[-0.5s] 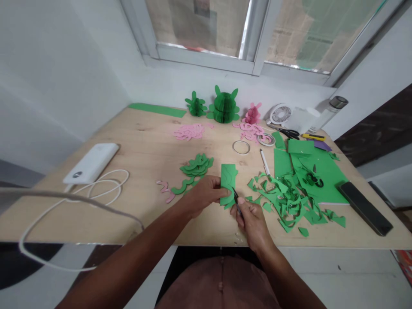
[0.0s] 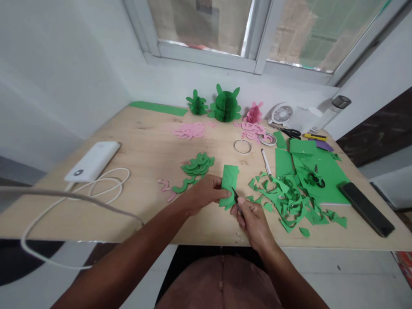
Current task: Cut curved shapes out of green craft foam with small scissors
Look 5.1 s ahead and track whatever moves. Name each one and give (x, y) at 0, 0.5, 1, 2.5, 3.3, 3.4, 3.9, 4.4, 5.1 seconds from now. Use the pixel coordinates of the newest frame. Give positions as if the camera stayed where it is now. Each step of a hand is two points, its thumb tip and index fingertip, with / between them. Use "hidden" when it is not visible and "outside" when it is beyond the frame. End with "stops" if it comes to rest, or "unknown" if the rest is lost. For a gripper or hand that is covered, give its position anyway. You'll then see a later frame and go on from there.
green craft foam piece: (229, 185) (229, 185) (230, 185) (230, 186) (229, 187) (229, 188) (228, 187) (228, 188) (226, 193)
small scissors: (237, 199) (237, 199) (236, 199) (235, 198) (236, 199) (236, 198) (244, 198) (246, 196) (246, 193)
left hand: (233, 197)/(229, 202) (233, 194)/(230, 197) (232, 193)/(225, 197) (229, 192)/(221, 196) (229, 193)/(221, 195) (229, 193)/(221, 196) (231, 190)/(226, 194) (232, 193)/(229, 198) (225, 198)/(220, 198)
right hand: (240, 197)/(233, 216) (239, 197)/(233, 216) (238, 196)/(232, 216) (237, 197)/(232, 216) (238, 198)/(235, 216) (238, 198)/(235, 216) (246, 198)/(237, 211) (235, 198)/(236, 205) (236, 198)/(235, 203)

